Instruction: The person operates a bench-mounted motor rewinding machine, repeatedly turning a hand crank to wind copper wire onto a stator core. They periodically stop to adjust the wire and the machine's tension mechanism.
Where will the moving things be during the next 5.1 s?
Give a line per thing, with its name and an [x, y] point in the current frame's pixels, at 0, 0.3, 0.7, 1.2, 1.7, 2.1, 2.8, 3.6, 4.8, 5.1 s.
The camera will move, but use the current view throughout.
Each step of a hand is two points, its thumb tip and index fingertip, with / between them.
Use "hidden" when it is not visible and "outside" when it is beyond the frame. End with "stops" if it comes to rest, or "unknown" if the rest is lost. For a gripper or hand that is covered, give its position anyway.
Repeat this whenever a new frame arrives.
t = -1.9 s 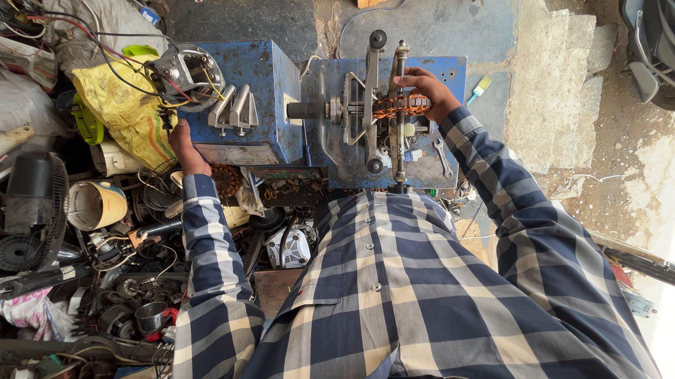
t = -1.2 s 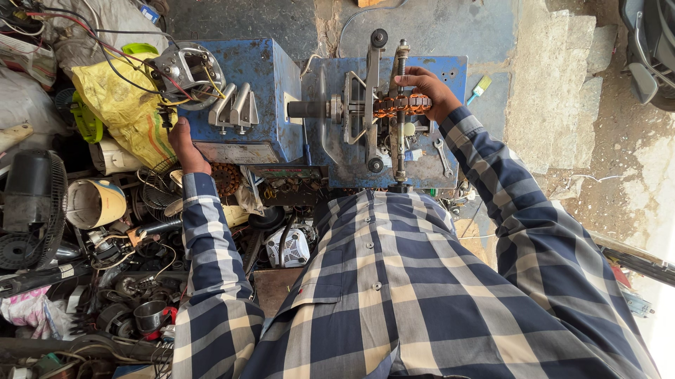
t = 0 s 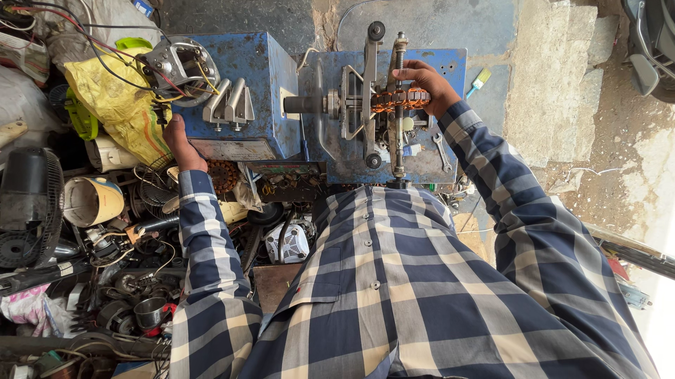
left hand: [175, 119]/[174, 117] [175, 119]/[175, 116] [175, 118]/[174, 116] [175, 119]/[177, 114] [173, 119]/[172, 116] [174, 119]/[172, 117] [175, 121]/[173, 118] [177, 118]/[181, 116] [178, 120]/[185, 128] [176, 117]/[183, 131]

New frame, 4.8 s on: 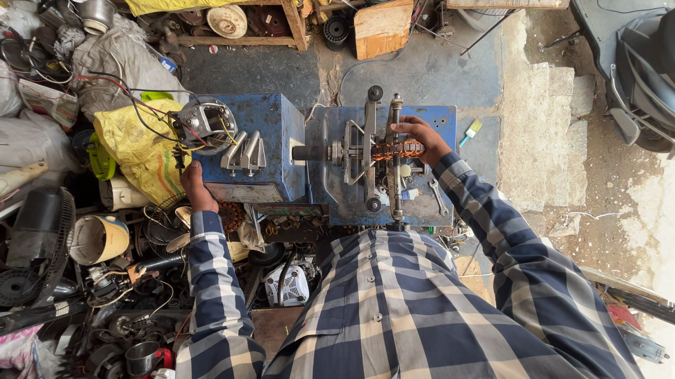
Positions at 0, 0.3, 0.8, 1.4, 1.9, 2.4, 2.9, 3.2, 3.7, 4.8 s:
copper-wound stator core: [398, 151] [398, 150] [397, 150] [397, 150] [397, 145] [410, 146] [409, 146] [415, 143] [406, 145] [419, 141]
left hand: [195, 164]/[200, 171] [194, 161]/[198, 174] [196, 163]/[197, 178] [195, 160]/[197, 162] [192, 162]/[188, 158] [369, 185]/[368, 166] [387, 149]/[383, 146] [411, 127]/[403, 126] [408, 168]/[402, 161] [423, 123]/[417, 117]
right hand: [395, 128]/[397, 121] [394, 127]/[397, 121] [394, 127]/[397, 120] [394, 126]/[397, 119] [415, 121]/[420, 119] [404, 159]/[418, 141] [411, 151]/[426, 133] [416, 149]/[431, 131] [416, 132]/[412, 137] [419, 148]/[419, 153]

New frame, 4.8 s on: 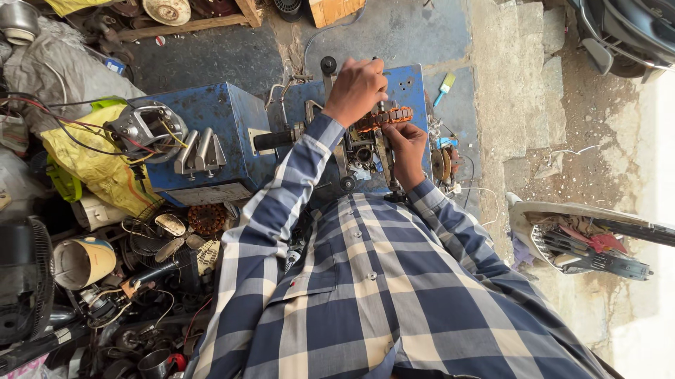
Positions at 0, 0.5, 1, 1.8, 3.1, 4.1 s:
left hand: [386, 98]/[378, 92] [373, 53]/[361, 51] [360, 46]/[364, 32] [396, 59]/[393, 57] [396, 103]/[393, 105] [396, 103]/[394, 103]
right hand: [387, 125]/[387, 131] [378, 75]/[377, 74] [372, 53]/[383, 65] [405, 37]/[411, 60] [411, 63]/[396, 58] [427, 63]/[402, 57]

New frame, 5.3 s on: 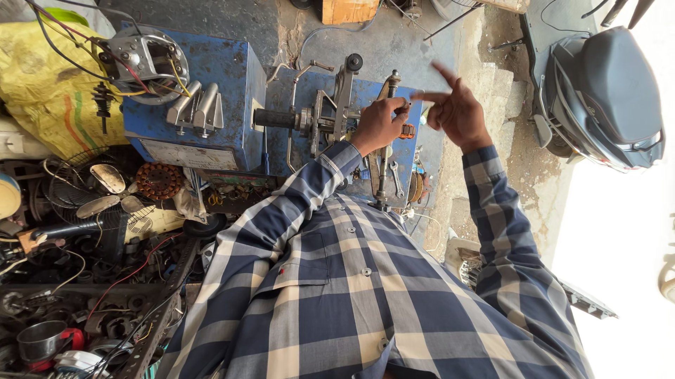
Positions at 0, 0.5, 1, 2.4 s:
left hand: [408, 115]/[406, 112] [407, 117]/[406, 114] [408, 114]/[405, 113] [394, 118]/[392, 107]
right hand: [449, 84]/[426, 74] [423, 109]/[412, 94] [437, 88]/[422, 77] [387, 141]/[391, 145]

